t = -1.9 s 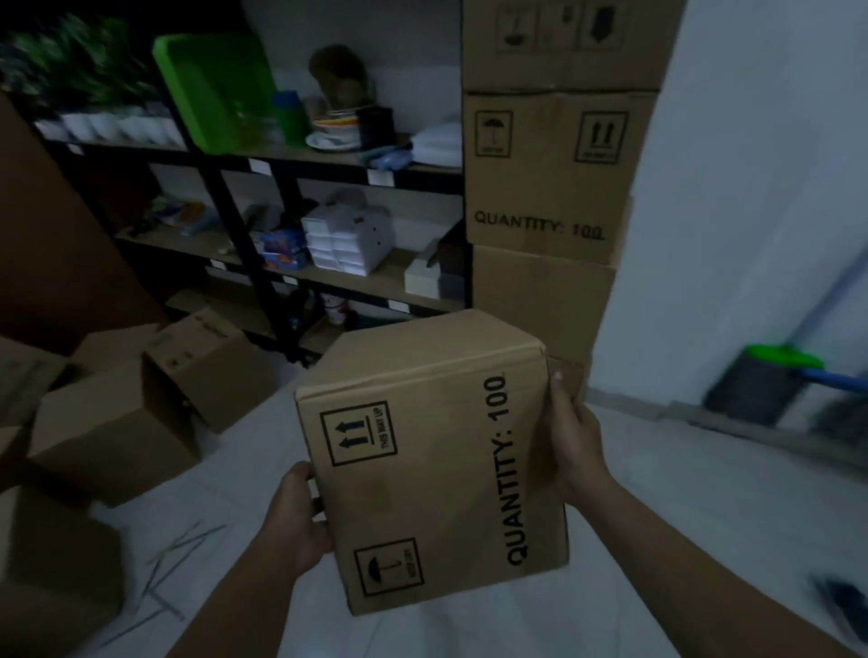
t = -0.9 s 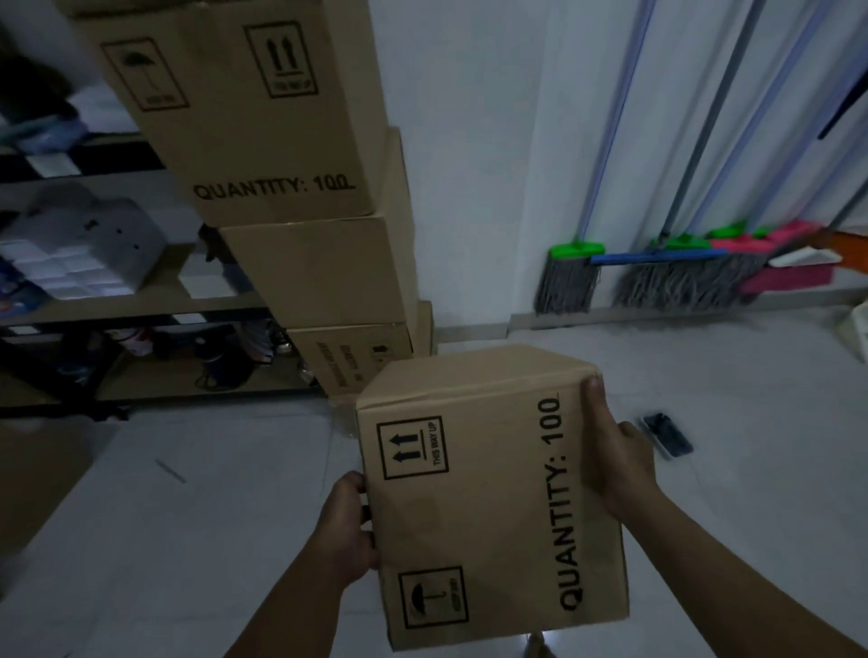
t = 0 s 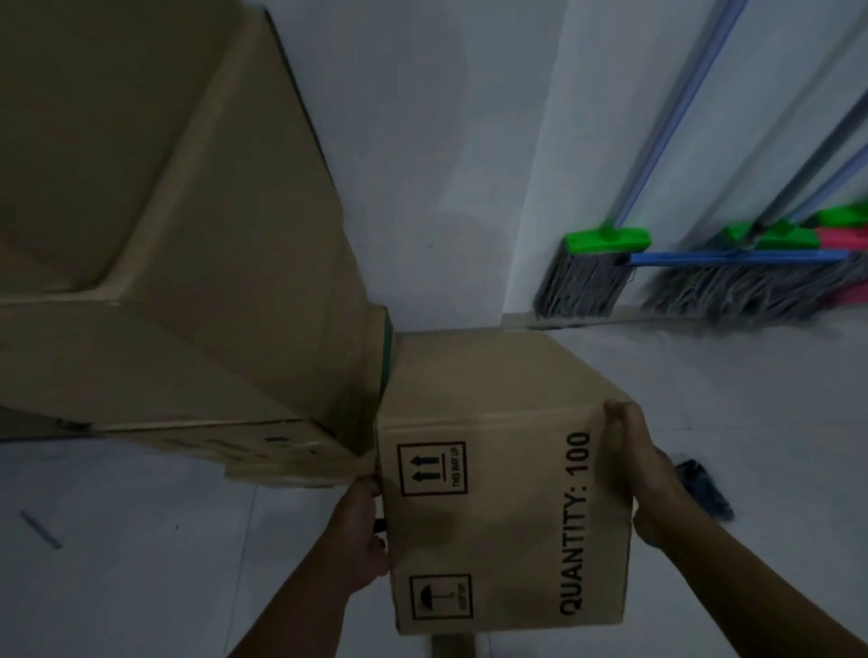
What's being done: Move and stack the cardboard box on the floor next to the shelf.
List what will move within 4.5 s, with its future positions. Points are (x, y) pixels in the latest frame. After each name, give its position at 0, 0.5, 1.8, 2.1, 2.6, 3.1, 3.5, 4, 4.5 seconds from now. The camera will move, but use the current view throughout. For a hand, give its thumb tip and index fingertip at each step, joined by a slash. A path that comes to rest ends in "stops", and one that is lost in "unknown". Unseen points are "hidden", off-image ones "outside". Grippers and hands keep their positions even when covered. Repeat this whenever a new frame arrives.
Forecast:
cardboard box printed QUANTITY: 100: (505, 482) (478, 418) (452, 406) (451, 403) (451, 379) (469, 384) stops
left hand: (388, 484)/(408, 488) (413, 470)/(420, 461) (398, 484)/(381, 471) (407, 475)/(394, 469) (420, 447)/(396, 442) (426, 447)/(407, 440) (402, 457)/(385, 450) (77, 626)/(104, 613) unknown
right hand: (610, 399)/(590, 437) (555, 402)/(550, 402) (516, 479)/(518, 459) (510, 481)/(518, 460) (482, 446)/(517, 435) (469, 429)/(492, 421) (439, 427)/(458, 411) (195, 511)/(244, 447) unknown

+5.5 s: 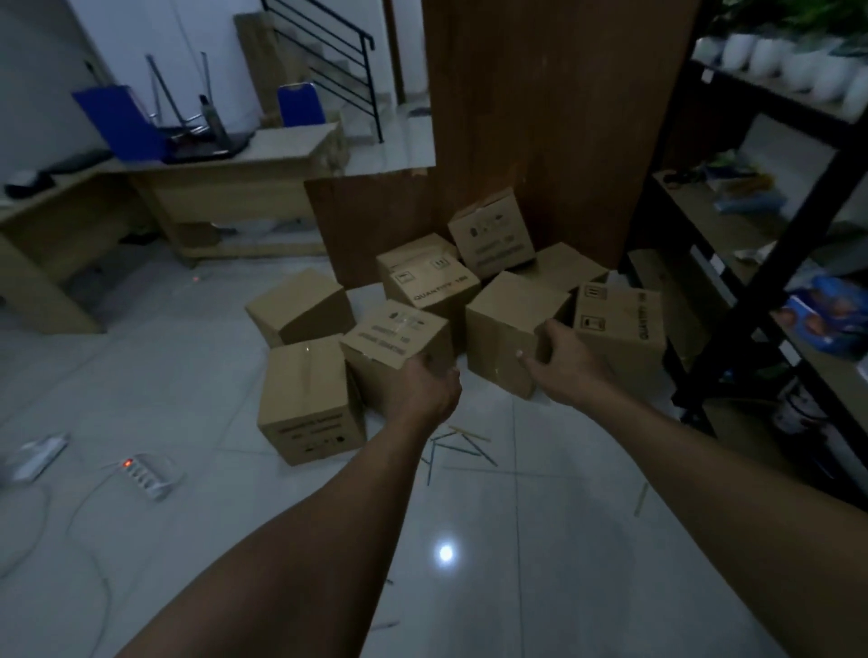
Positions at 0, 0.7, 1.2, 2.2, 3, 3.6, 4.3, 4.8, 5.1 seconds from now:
cardboard box printed JANGAN DIBANTING: (396, 353) (396, 353) (396, 353) (408, 369) (411, 375) (408, 333) (447, 265) (510, 302) (562, 358)
left hand: (455, 363)/(431, 351) (389, 300)/(379, 305) (388, 295)/(384, 302) (369, 348)/(352, 355) (361, 350)/(348, 354) (343, 293)/(340, 299) (351, 193)/(365, 205) (410, 219)/(427, 230) (449, 282)/(470, 287)
right hand: (515, 347)/(534, 336) (431, 288)/(446, 277) (416, 284)/(423, 278) (394, 314)/(414, 310) (400, 317)/(417, 318) (416, 265)/(430, 270) (491, 187)/(490, 207) (580, 254)/(563, 267) (695, 369)/(661, 368)

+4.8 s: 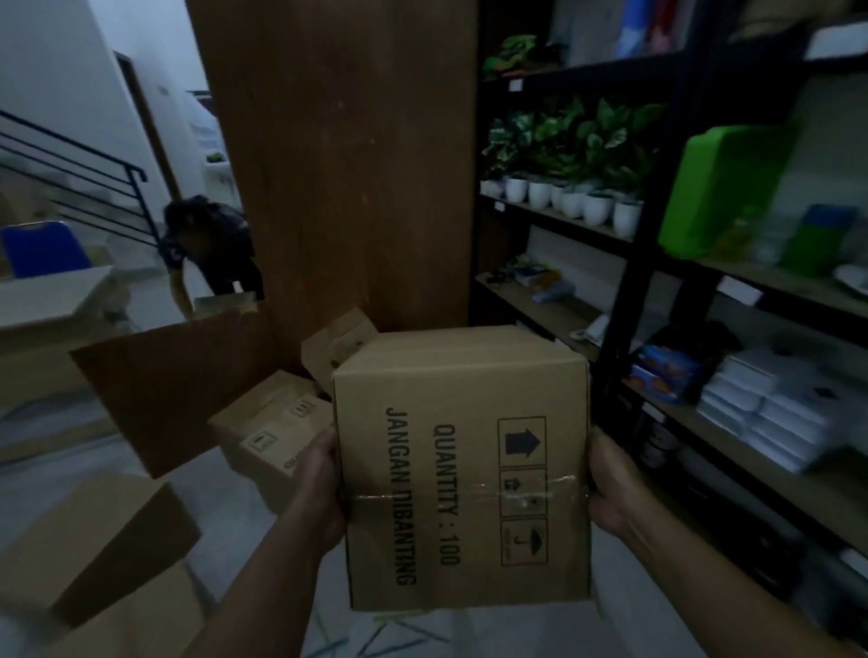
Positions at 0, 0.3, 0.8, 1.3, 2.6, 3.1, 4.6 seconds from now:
cardboard box printed JANGAN DIBANTING: (465, 472) (665, 619) outside hidden hidden hidden hidden
left hand: (346, 432)/(371, 437) (475, 541)/(491, 528) outside outside unknown
right hand: (568, 421)/(545, 435) (813, 567)/(755, 563) outside unknown

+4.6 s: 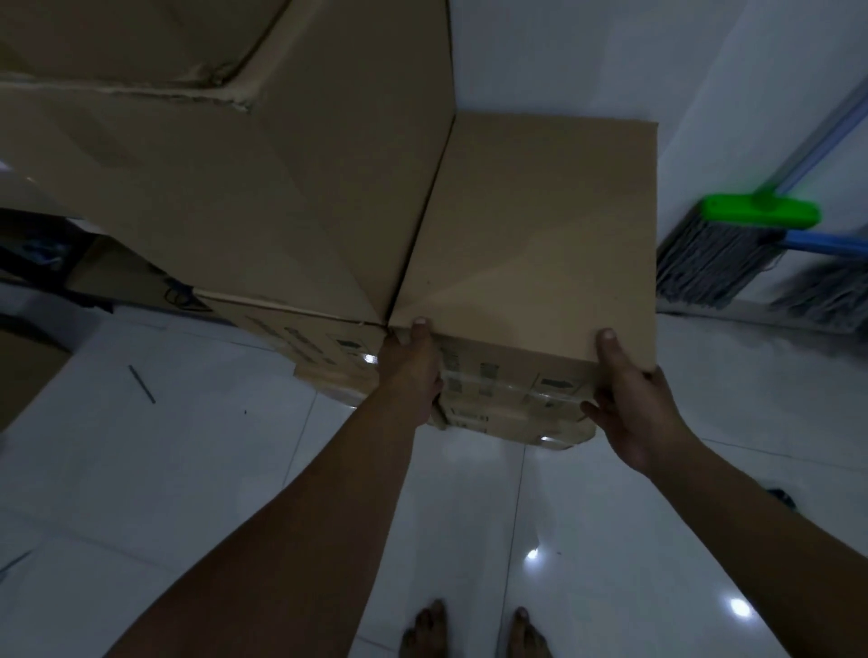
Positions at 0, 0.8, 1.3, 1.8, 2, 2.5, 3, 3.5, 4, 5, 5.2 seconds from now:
cardboard box printed JANGAN DIBANTING: (532, 265) (542, 316) stops
left hand: (422, 316)/(408, 332) (153, 407)/(176, 411) outside unknown
right hand: (600, 330)/(615, 344) (318, 366)/(378, 351) outside outside outside unknown

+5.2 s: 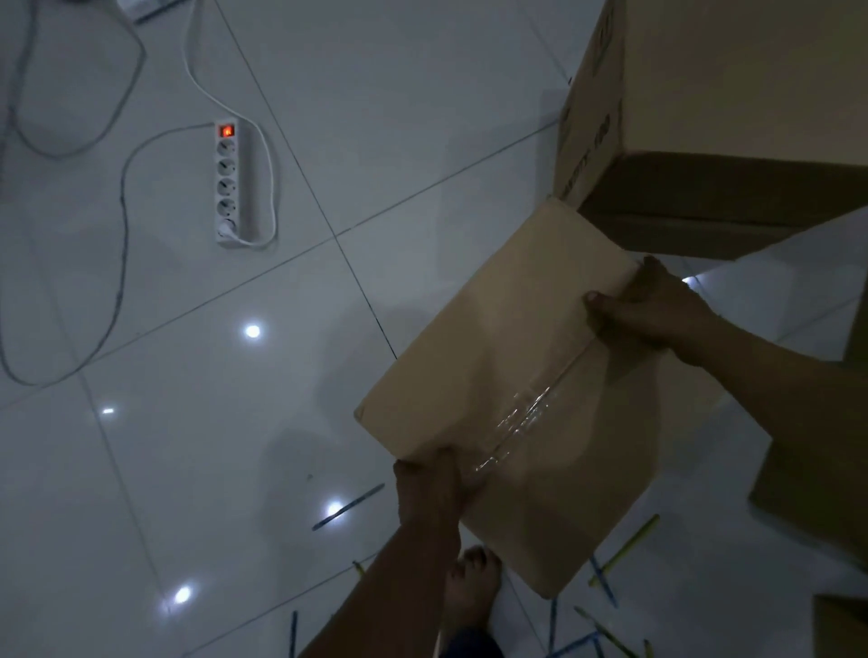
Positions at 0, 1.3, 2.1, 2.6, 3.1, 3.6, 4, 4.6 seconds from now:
cardboard box with taped top seam: (540, 396) outside hidden hidden hidden hidden hidden hidden

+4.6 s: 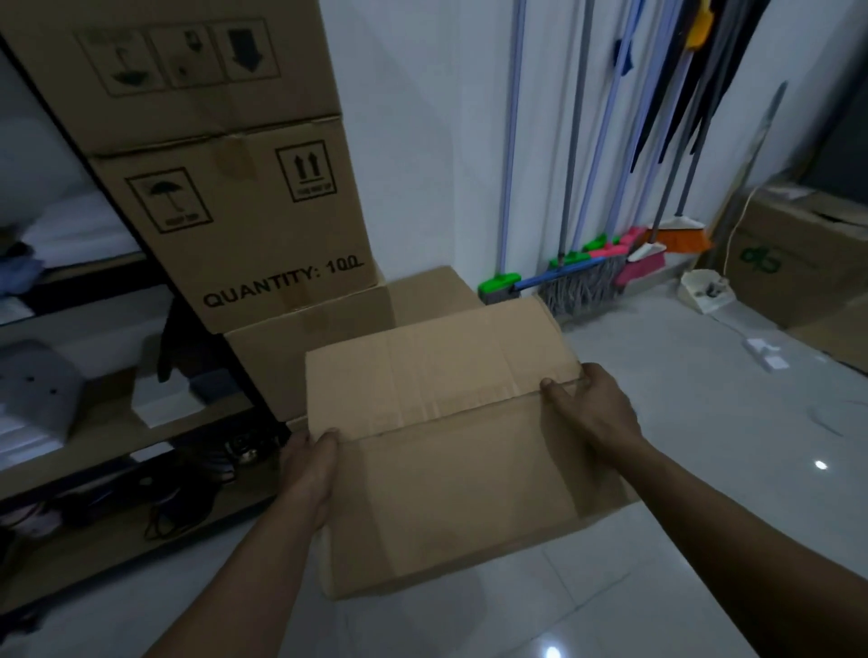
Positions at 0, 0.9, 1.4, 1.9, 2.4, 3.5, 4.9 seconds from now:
cardboard box with taped top seam: (458, 441) (523, 291) (515, 247) (496, 243) (490, 218) (459, 213) (445, 283)
left hand: (333, 426)/(325, 421) (422, 316)/(411, 324) (453, 308)/(433, 322) (462, 283)/(454, 305) (465, 275)/(452, 287) (446, 243)/(443, 262) (280, 476)/(288, 478)
right hand: (546, 376)/(571, 374) (554, 223)/(572, 220) (498, 208)/(508, 189) (479, 246)/(465, 234) (524, 279)/(479, 247) (496, 247)/(455, 226) (320, 416)/(321, 400)

